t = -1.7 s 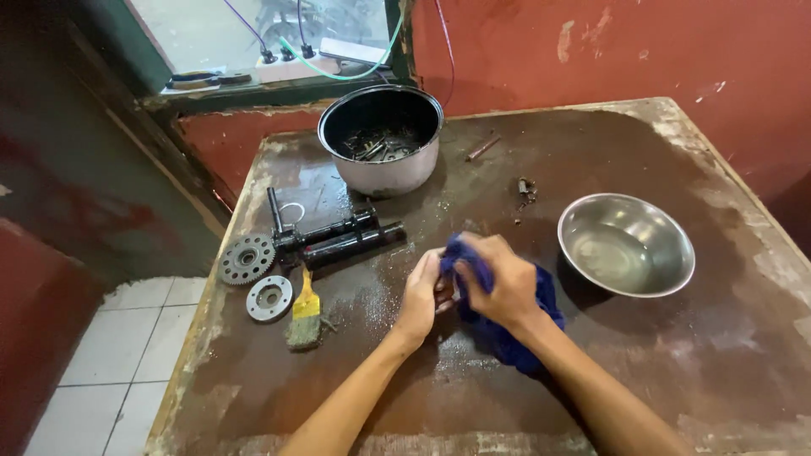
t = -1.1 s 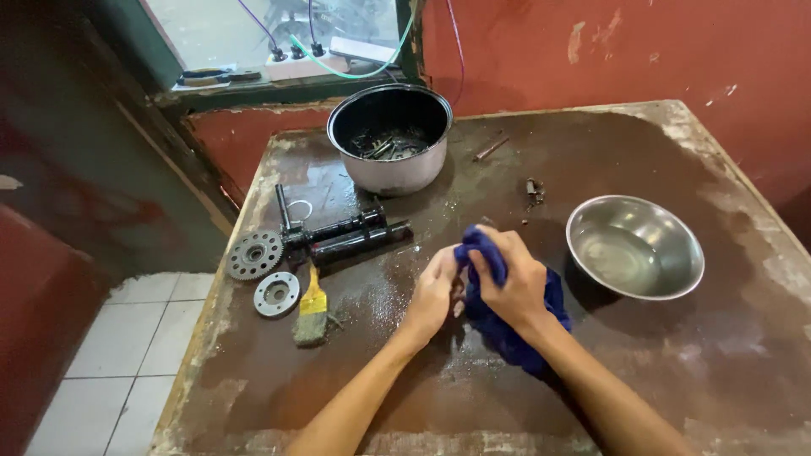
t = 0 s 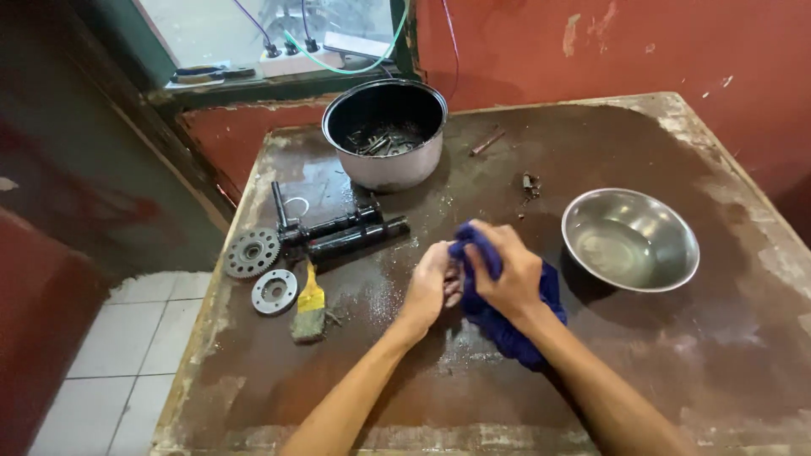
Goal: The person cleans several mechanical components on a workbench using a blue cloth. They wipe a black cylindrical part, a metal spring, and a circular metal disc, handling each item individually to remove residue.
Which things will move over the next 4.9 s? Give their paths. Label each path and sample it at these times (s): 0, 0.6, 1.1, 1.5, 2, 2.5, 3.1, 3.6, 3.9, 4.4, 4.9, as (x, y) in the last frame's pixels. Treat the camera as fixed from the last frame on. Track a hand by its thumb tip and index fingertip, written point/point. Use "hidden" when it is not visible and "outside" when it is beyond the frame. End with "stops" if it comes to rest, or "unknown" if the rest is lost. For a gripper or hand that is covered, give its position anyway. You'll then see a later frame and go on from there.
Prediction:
left hand: (440, 250)/(459, 253) (449, 254)/(463, 253) (443, 255)/(459, 252) (453, 259)/(466, 249) (458, 260)/(467, 250) (446, 252)/(468, 252) (452, 253)/(469, 246) (451, 258)/(467, 248) (444, 254)/(467, 253) stops
right hand: (456, 259)/(462, 233) (470, 244)/(474, 222) (456, 262)/(457, 238) (469, 248)/(474, 225) (471, 253)/(476, 227) (465, 262)/(465, 236) (468, 256)/(472, 232) (462, 261)/(465, 236) (462, 267)/(463, 242) (482, 243)/(490, 225) (468, 260)/(472, 235)

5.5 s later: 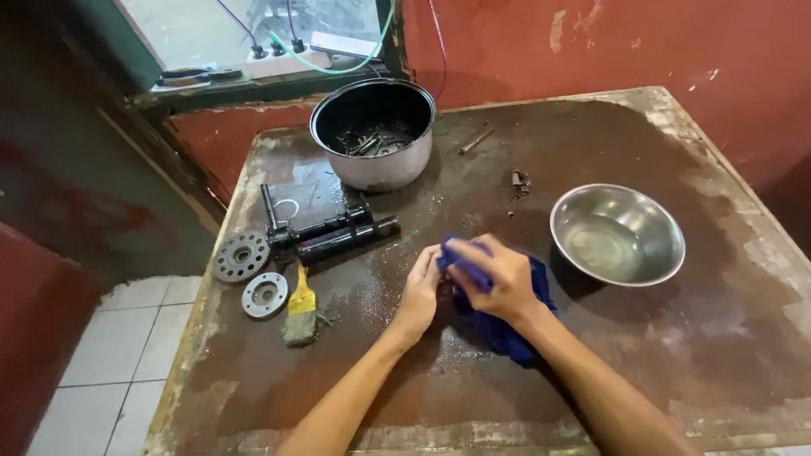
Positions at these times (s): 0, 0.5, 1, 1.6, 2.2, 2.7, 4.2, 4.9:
metal coil spring: hidden (456, 254) hidden hidden (459, 244) (470, 225) (464, 222) (456, 247)
right hand: (463, 255)/(466, 231) (477, 241)/(481, 222) (460, 258)/(461, 235) (462, 261)/(462, 238) (466, 251)/(469, 227) (459, 261)/(461, 235) (453, 263)/(452, 239) (473, 243)/(477, 224)

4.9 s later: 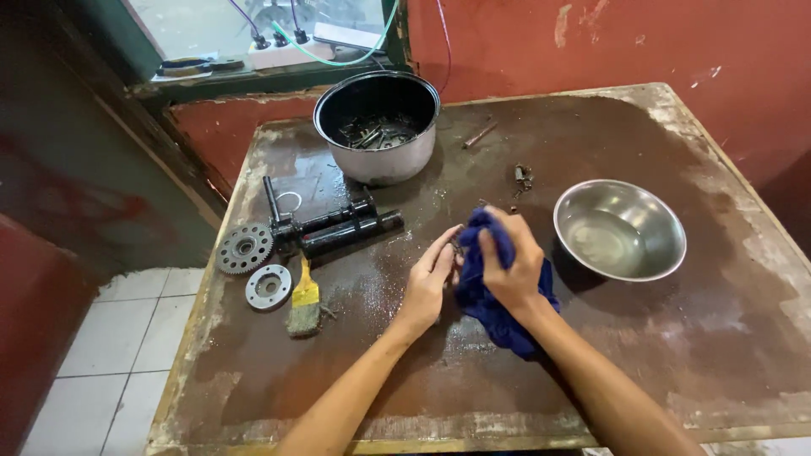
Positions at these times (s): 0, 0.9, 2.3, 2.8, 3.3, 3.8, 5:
blue cloth: (489, 309) (493, 303) (495, 316) (494, 303) (495, 312) (503, 320) (501, 315)
metal coil spring: (459, 239) (460, 242) hidden (460, 249) (460, 232) (460, 213) hidden
right hand: (477, 235)/(482, 216) (487, 235)/(492, 214) (472, 242)/(475, 219) (476, 244)/(477, 221) (467, 251)/(467, 227) (463, 255)/(466, 230) (465, 247)/(467, 225)

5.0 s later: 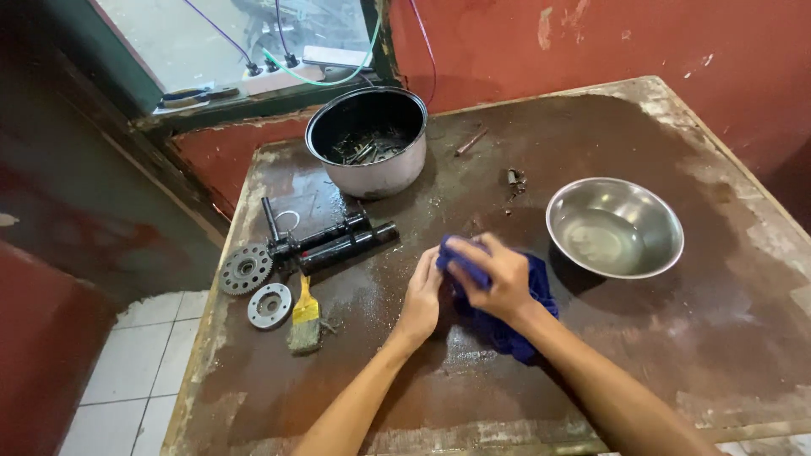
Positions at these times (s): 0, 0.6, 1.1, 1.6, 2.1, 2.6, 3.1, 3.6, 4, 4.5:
blue cloth: (492, 326) (492, 325) (492, 332) (485, 309) (487, 320) (486, 324) (486, 312) (490, 329) (486, 315) (483, 322)
left hand: (438, 257)/(454, 245) (431, 254)/(455, 246) (427, 256)/(453, 256) (435, 255)/(459, 249) (439, 257)/(450, 237) (436, 254)/(441, 232) (441, 256)/(445, 235) (435, 257)/(449, 244) (442, 259)/(452, 243) (434, 254)/(445, 242)
right hand: (451, 259)/(450, 237) (451, 269)/(447, 246) (451, 266)/(449, 242) (469, 239)/(473, 220) (457, 261)/(452, 239) (460, 259)/(470, 233) (469, 246)/(478, 232) (453, 276)/(440, 254) (460, 258)/(453, 234) (452, 262)/(444, 239)

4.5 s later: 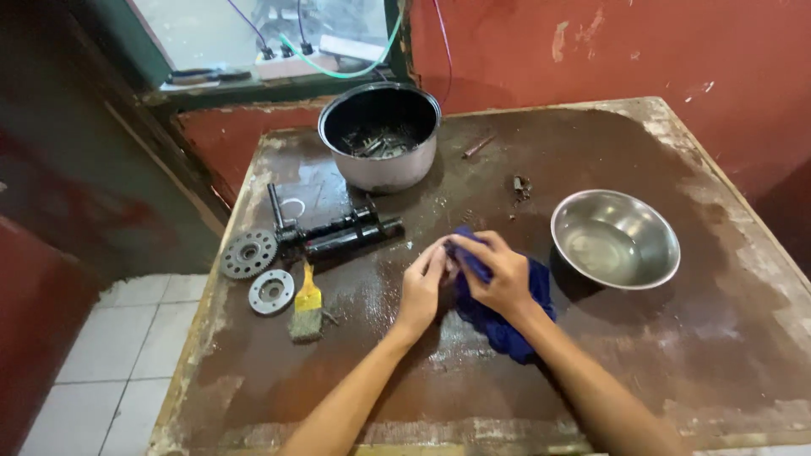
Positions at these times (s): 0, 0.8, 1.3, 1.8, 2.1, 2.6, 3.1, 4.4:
metal coil spring: (462, 245) (458, 245) (462, 246) (466, 246) (463, 249) hidden hidden (450, 258)
right hand: (461, 261)/(456, 238) (469, 243)/(472, 227) (462, 270)/(455, 247) (481, 242)/(485, 226) (476, 244)/(479, 229) (462, 266)/(458, 250) (475, 251)/(475, 236) (463, 265)/(458, 249)

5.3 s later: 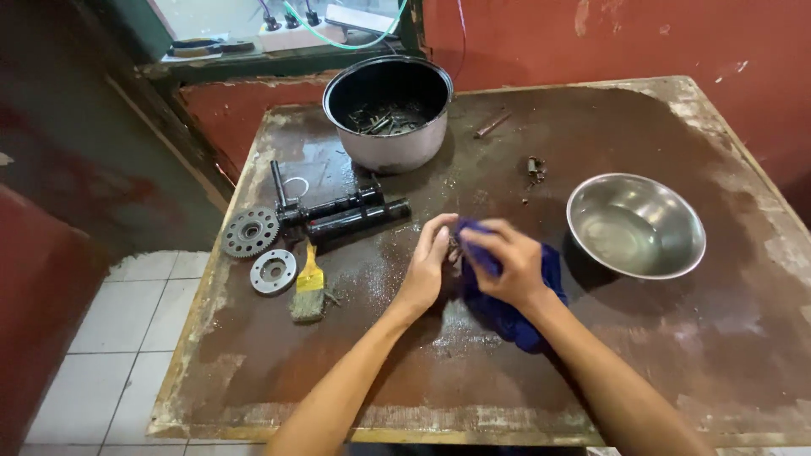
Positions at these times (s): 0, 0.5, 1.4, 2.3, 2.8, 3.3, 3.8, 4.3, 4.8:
metal coil spring: (466, 222) (473, 212) (471, 214) (473, 216) (463, 234) (465, 232) (468, 230) (470, 227) (453, 237)
left hand: (444, 232)/(459, 220) (453, 239)/(464, 226) (439, 230)/(464, 229) (437, 229)/(465, 229) (442, 231)/(469, 228) (450, 233)/(465, 226) (460, 241)/(461, 217) (461, 240)/(461, 213) (435, 229)/(456, 224)
right hand: (468, 253)/(463, 236) (468, 247)/(468, 230) (466, 249)/(459, 233) (467, 257)/(458, 236) (479, 231)/(480, 214) (467, 243)/(462, 224) (478, 229)/(477, 208) (477, 233)/(477, 213) (467, 241)/(465, 220)

